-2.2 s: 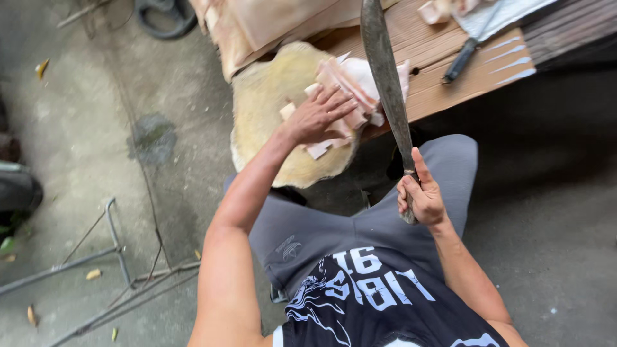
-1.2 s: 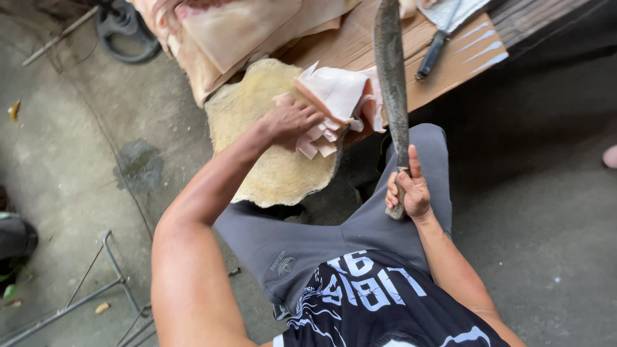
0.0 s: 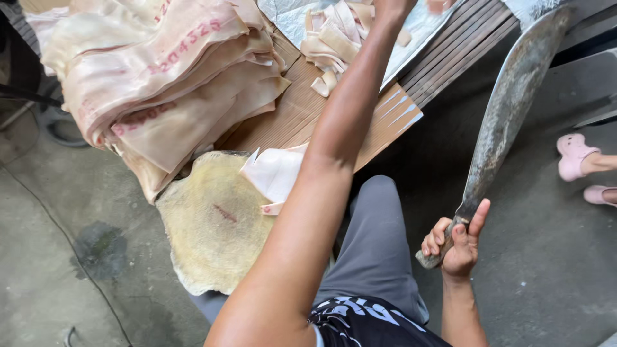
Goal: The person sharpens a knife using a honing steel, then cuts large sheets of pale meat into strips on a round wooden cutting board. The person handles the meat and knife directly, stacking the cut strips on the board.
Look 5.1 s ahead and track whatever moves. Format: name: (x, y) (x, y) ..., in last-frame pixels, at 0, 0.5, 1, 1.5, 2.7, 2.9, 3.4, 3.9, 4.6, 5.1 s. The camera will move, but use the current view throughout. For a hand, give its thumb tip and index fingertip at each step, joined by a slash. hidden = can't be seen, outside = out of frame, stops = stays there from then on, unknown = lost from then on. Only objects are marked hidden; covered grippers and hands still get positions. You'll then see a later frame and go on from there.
large machete-style knife: (496, 135) (437, 140) (448, 140) (426, 134) (291, 195) (289, 191) (307, 179) (307, 175) (298, 180) (303, 182)
pale pork skin sheet: (277, 172) (277, 172) (277, 172) (277, 172) (268, 191) (261, 199) (257, 191) (255, 184) stops
small pork skin scrap: (272, 208) (318, 185) (288, 193) hidden hidden hidden hidden hidden hidden hidden
left hand: outside (319, 197)/(312, 172) (285, 198)/(282, 187) (306, 116)/(301, 98) (233, 217)/(232, 207) (225, 234)/(232, 219) (240, 236)/(217, 233) (284, 210)/(280, 208) (279, 209)/(277, 206) (283, 201)/(278, 201)
right hand: (464, 224)/(489, 198) (428, 218)/(446, 191) (430, 226)/(452, 200) (414, 216)/(435, 189) (328, 243)/(321, 213) (328, 240)/(321, 211) (336, 224)/(334, 194) (334, 220)/(334, 191) (329, 225)/(325, 196) (330, 226)/(327, 197)

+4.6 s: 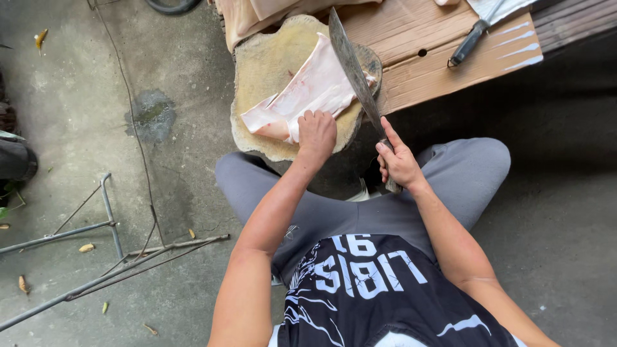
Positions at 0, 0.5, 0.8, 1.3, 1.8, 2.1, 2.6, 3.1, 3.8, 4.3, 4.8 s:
large machete-style knife: (362, 94) (367, 97) (365, 94) (364, 96) (345, 121) (333, 125) (367, 111) (338, 127) (265, 158) (390, 96) (326, 102)
pale pork skin sheet: (308, 94) (311, 95) (304, 100) (301, 95) (300, 102) (292, 107) (312, 105) (316, 100) (315, 101) (315, 101) (309, 100)
thin pork skin strip: hidden hidden hidden hidden hidden hidden (238, 158) (228, 169) (215, 191) (300, 68) (408, 20)
left hand: (328, 126)/(326, 124) (335, 118)/(330, 116) (337, 124)/(336, 121) (324, 112)/(332, 119) (314, 110)/(318, 123) (319, 116)/(324, 124) (226, 156)/(240, 156) (197, 170)/(210, 167) (197, 180)/(212, 178) (307, 79)/(320, 76) (257, 113)/(233, 106)
right hand: (378, 149)/(383, 120) (380, 149)/(384, 121) (379, 149)/(384, 121) (380, 152)/(384, 123) (386, 193)/(384, 163) (374, 183)/(367, 158) (390, 171)/(392, 142) (382, 195)/(376, 166) (308, 197)/(299, 174) (402, 173)/(411, 139) (365, 172)/(364, 147)

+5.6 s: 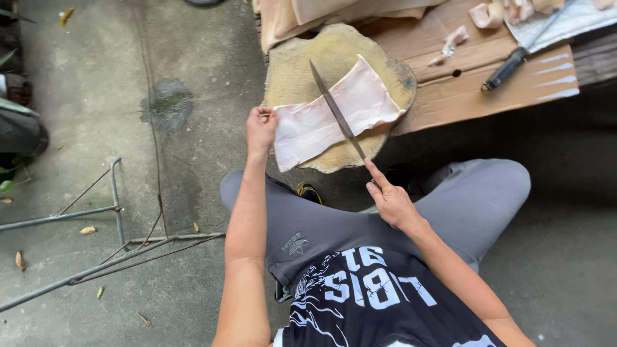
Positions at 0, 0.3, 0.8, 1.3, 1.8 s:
large machete-style knife: (343, 125) (343, 134) (334, 134) (384, 102) (362, 134)
pale pork skin sheet: (333, 114) (340, 129) (331, 126) (326, 124) (300, 140)
left hand: (278, 114)/(273, 112) (295, 138)/(289, 121) (290, 138)/(293, 129) (287, 137)/(289, 130) (272, 134)/(270, 128)
right hand: (371, 187)/(370, 160) (371, 193)/(369, 163) (368, 194)/(365, 166) (395, 209)/(412, 182) (384, 177)/(382, 153)

